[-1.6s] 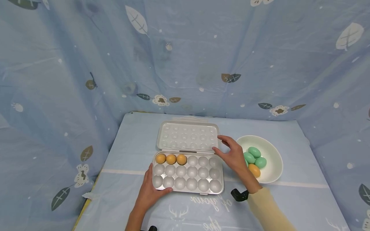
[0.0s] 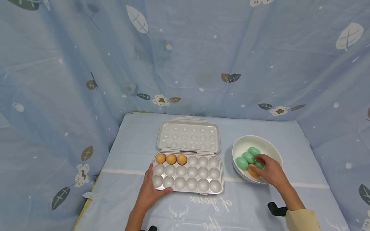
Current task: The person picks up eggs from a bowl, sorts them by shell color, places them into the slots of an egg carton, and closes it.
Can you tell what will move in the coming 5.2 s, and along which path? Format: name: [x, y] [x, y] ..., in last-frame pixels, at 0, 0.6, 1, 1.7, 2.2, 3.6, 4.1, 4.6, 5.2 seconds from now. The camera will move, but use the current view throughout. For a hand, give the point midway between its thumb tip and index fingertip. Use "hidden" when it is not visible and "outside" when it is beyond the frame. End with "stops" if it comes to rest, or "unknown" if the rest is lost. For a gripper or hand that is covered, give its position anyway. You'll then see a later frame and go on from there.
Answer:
orange egg: [253, 171] [254, 169] [254, 166] [250, 152] [238, 146] [192, 154] [191, 158] stops
right hand: [251, 163] [250, 169] [251, 165] [248, 151] [236, 144] [189, 154] [186, 158] [188, 160] [202, 153]

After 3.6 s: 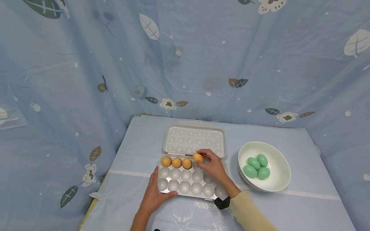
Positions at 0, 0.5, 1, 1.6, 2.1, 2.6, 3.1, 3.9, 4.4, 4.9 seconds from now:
right hand: [195, 158] [192, 162] [193, 164] [208, 157] [219, 151] [234, 149] [247, 151] [263, 156] [261, 158] [259, 157]

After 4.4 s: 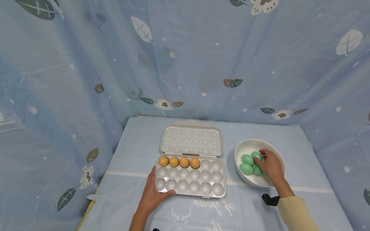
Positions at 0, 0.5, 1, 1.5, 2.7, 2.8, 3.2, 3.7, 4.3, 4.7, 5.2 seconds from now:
green egg: [257, 157] [256, 156] [254, 149] [243, 145] [204, 145] [202, 146] [190, 149] [178, 155] [164, 168] [162, 171] [162, 172]
right hand: [256, 156] [255, 155] [252, 147] [241, 144] [202, 146] [199, 146] [188, 150] [175, 156] [161, 169] [159, 173] [159, 174]

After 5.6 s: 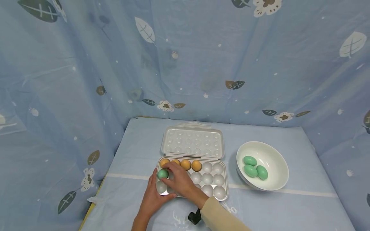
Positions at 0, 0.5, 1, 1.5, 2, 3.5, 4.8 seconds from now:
right hand: [159, 174] [166, 163] [177, 157] [187, 153] [199, 151] [244, 151] [246, 159]

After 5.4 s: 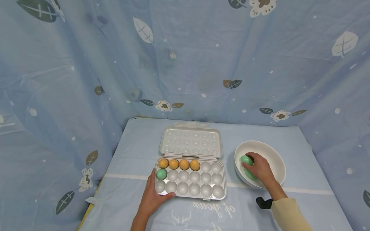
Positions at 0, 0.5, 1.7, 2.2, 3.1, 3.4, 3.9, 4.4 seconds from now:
green egg: [247, 160] [250, 155] [234, 145] [223, 145] [204, 148] [199, 151] [187, 155] [181, 162]
right hand: [243, 160] [247, 153] [232, 145] [220, 145] [200, 148] [195, 151] [184, 156] [177, 162]

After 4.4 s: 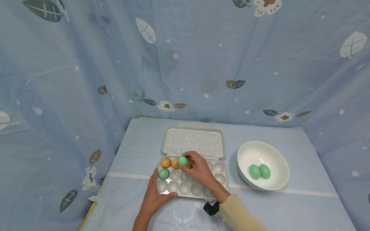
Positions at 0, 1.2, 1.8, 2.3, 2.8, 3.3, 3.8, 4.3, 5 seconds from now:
green egg: [183, 162] [175, 175] stops
right hand: [179, 162] [171, 176] [171, 177] [173, 170] [175, 165] [181, 160] [190, 155] [201, 151] [222, 148]

